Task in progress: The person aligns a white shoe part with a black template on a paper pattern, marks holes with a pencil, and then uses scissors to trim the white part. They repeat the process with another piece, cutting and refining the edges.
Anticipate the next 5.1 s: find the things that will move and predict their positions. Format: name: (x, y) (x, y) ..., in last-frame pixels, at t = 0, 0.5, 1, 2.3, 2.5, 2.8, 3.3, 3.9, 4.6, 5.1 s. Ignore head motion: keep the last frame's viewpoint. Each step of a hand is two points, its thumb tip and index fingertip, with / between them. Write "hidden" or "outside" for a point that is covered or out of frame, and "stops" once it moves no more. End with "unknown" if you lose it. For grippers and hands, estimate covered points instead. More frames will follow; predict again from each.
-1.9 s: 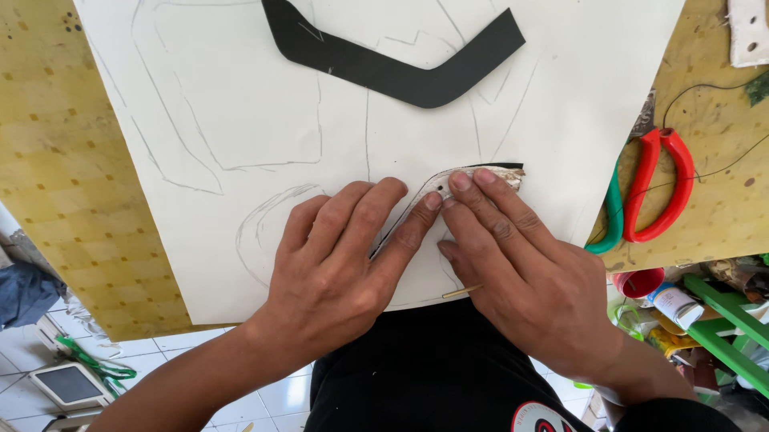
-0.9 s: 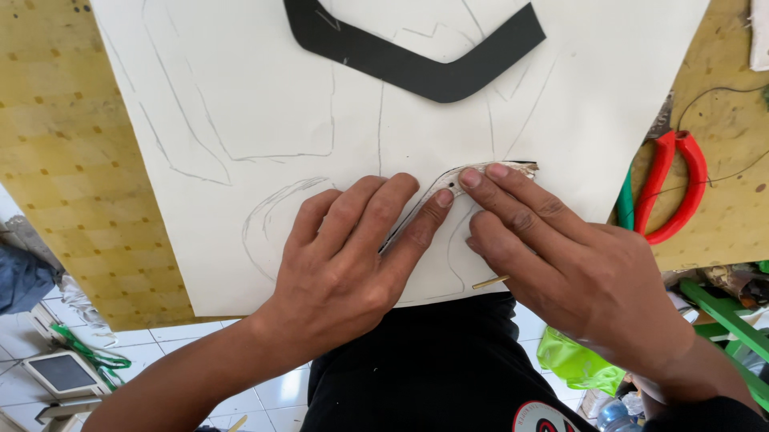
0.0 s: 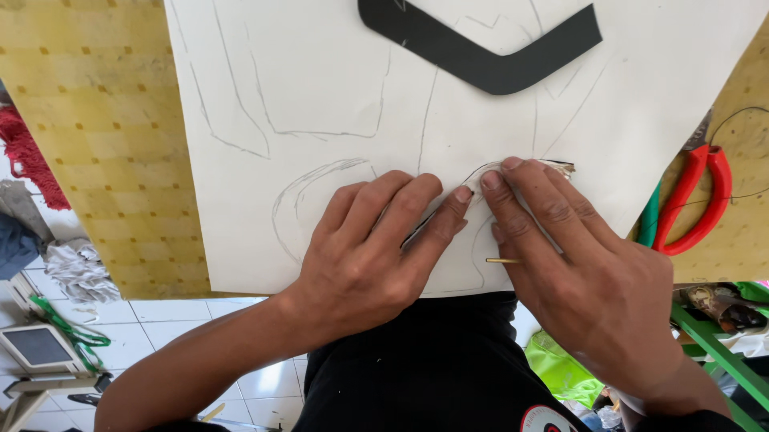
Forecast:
white eyelet strip with worn end: (476, 181) (466, 191) (461, 193) (467, 200) stops
left hand: (460, 204)/(463, 190) (430, 227)/(435, 201) (419, 243)/(409, 209) (411, 251)/(416, 250) (401, 255)/(418, 250) (395, 254)/(419, 253) (386, 258)/(414, 259) (404, 263)/(416, 258) stops
right hand: (495, 209)/(484, 178) (456, 213)/(482, 176) (454, 202)/(484, 176) stops

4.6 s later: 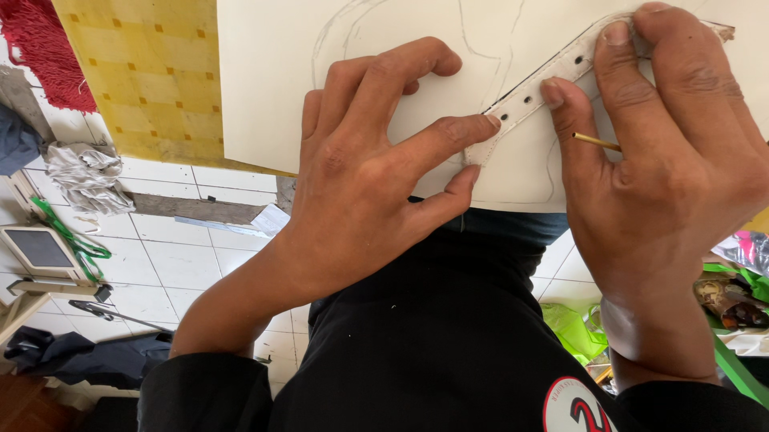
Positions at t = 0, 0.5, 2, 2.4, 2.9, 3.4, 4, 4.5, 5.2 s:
thin gold marking pen: (596, 140) (596, 140) (601, 142) (605, 142) (606, 132) (605, 132) (606, 133) (586, 153) (554, 185)
left hand: (468, 159)/(490, 135) (472, 150)/(492, 134) (471, 127)/(480, 125) (463, 121)/(479, 124) (466, 121)/(477, 129) (472, 114)/(473, 127) (468, 98)/(481, 126) (475, 101)/(463, 138) (476, 97)/(463, 138)
right hand: (558, 62)/(608, 29) (559, 63)/(609, 29) (561, 63)/(610, 30) (555, 66)/(609, 31) (506, 90)/(604, 34) stops

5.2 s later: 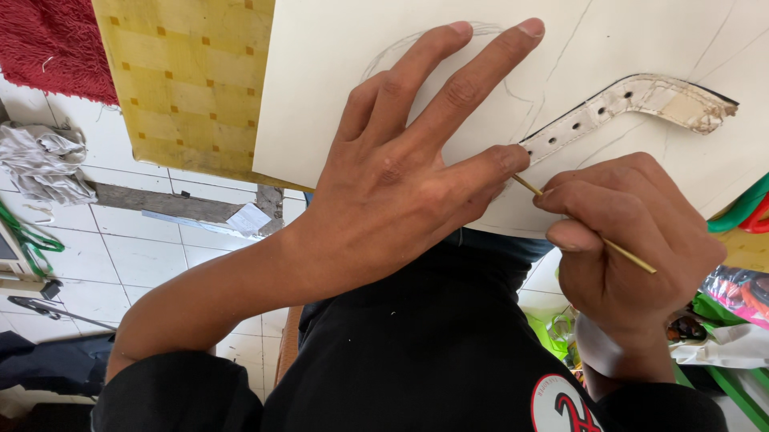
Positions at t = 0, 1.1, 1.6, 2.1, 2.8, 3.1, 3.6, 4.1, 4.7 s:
white eyelet strip with worn end: (609, 103) (614, 104) (619, 100) (640, 87) (631, 85) (619, 84) (610, 83) (613, 85) (624, 81)
thin gold marking pen: (585, 224) (591, 217) (616, 214) (568, 233) (547, 179) (571, 165) (582, 157) (580, 158) (585, 155)
left hand: (509, 133)/(496, 171) (509, 137)/(504, 167) (512, 137)/(506, 165) (512, 140)/(525, 153) (530, 133)/(534, 142) (534, 133)/(537, 139) (539, 130)/(542, 134) (566, 109)/(535, 148) (539, 129)/(596, 105)
right hand: (561, 229)/(553, 195) (558, 217)/(550, 200) (597, 226)/(575, 203) (576, 192)/(547, 155) (546, 179)/(555, 123) (563, 166)/(584, 109) (566, 161)/(602, 99) (567, 163)/(599, 99) (575, 159)/(611, 92)

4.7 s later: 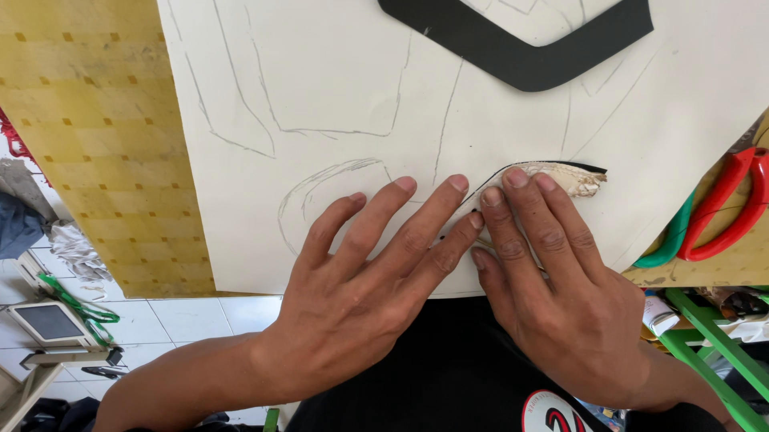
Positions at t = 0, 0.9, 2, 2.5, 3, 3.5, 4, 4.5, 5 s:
white eyelet strip with worn end: (495, 184) (503, 189) (510, 189) (511, 188) (511, 185) (516, 184) (521, 178) stops
thin gold marking pen: (484, 244) (559, 254) (570, 216) (561, 210) (553, 197) (574, 176) (577, 175) (711, 165) (619, 221)
left hand: (421, 246)/(471, 213) (449, 271)/(488, 216) (447, 263)/(495, 219) (447, 262)/(495, 217) (453, 264)/(495, 218) (452, 263)/(495, 221) (462, 266)/(496, 224) (462, 264)/(489, 228) (463, 264)/(494, 221)
right hand: (480, 244)/(491, 189) (547, 214)/(535, 178) (520, 172)/(549, 160) (520, 169)/(547, 148) (518, 167)/(544, 146) (554, 132)/(566, 139) (554, 138)/(571, 141) (697, 173)/(650, 158) (618, 226)/(598, 208)

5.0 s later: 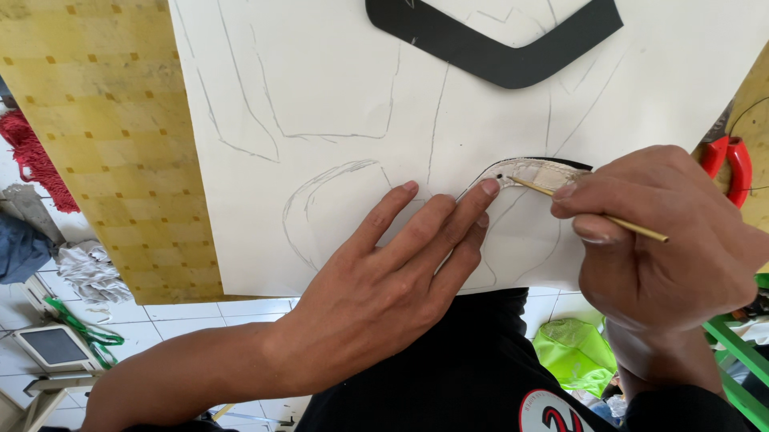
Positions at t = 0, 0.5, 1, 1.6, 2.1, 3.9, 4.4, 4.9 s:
white eyelet strip with worn end: (501, 173) (500, 173) (499, 174) (500, 174) (500, 176) hidden outside outside
black angled shoe piece: (493, 62) (493, 62) (493, 62) (493, 62) (493, 62) (493, 62) (487, 64) (493, 89)
thin gold marking pen: (589, 209) (567, 210) (561, 212) (562, 208) (578, 206) hidden hidden hidden
left hand: (450, 256)/(478, 216) (457, 255)/(476, 219) (453, 253)/(476, 219) (450, 256)/(477, 218) (446, 254)/(477, 219) (436, 204)/(438, 145) (407, 56)/outside (393, 120)/(417, 96)
right hand: (587, 211)/(572, 199) (562, 206)/(551, 196) (555, 207)/(542, 198) (555, 203)/(544, 194) (582, 213)/(564, 199) unknown

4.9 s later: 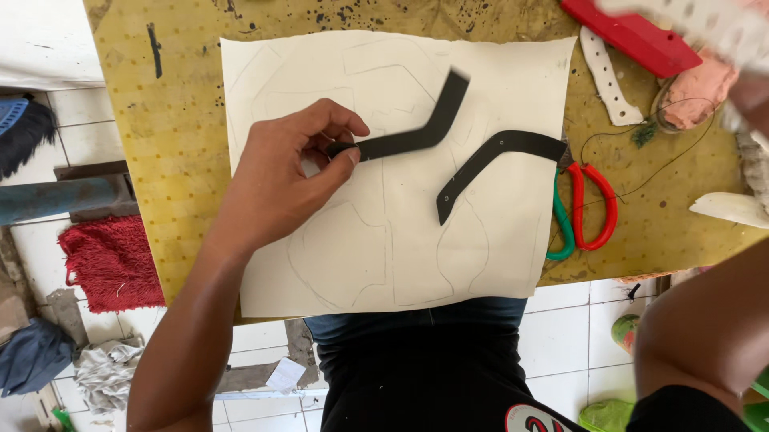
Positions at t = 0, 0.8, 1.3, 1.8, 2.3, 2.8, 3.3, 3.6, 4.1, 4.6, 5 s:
white eyelet strip with worn end: (703, 20) outside stops
white eyelet strip: (603, 74) (599, 82) (685, 64) (411, 118) (374, 145) (431, 183) (418, 207) (380, 278) (398, 201) (430, 201) (415, 196)
black angled shoe piece: (415, 139) (424, 131) (425, 89) (416, 61) (419, 80) (472, 157) (459, 170) (437, 136) (389, 240) (467, 175) (434, 177)
thin gold marking pen: hidden (638, 107) (580, 133) (493, 173) (473, 167) (525, 173) (518, 194) (468, 235) (503, 186) (540, 196) hidden
left hand: (352, 153)/(364, 140) (344, 143)/(359, 120) (337, 141)/(342, 139) (385, 158)/(375, 135) (406, 179)/(394, 137) (371, 214)/(338, 230) (388, 177)/(412, 179) (370, 164)/(404, 150) (392, 202)/(434, 193) (395, 201)/(434, 203) (396, 198)/(417, 194)
right hand: (721, 99)/(721, 106) (623, 122)/(635, 89) (733, 121)/(718, 108) (439, 176)/(453, 172) (433, 166)/(445, 127) (500, 169)/(501, 170) (500, 189)/(499, 185) (466, 234)/(466, 243) (468, 169)/(481, 166) (485, 178)/(502, 160) (450, 212)/(471, 177)

